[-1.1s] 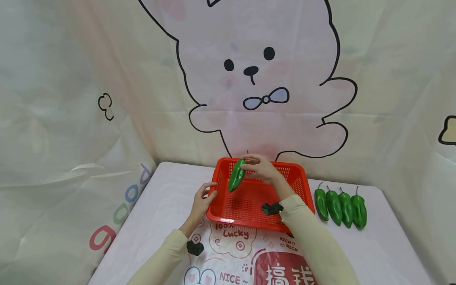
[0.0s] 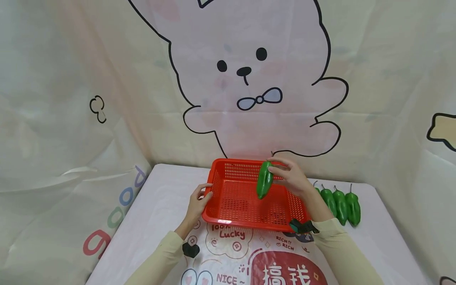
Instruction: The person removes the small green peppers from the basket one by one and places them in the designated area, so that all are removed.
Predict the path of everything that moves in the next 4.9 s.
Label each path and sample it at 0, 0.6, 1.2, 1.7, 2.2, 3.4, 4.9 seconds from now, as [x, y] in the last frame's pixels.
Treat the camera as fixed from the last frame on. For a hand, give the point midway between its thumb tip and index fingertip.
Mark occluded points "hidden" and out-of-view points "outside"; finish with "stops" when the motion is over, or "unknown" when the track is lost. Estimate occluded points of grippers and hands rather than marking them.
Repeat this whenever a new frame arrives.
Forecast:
small green pepper: [264, 180] [286, 189] [316, 205] [336, 210] [356, 214] [369, 213] hidden
right hand: [272, 165] [296, 175] [326, 191] [347, 199] [365, 203] [371, 202] unknown

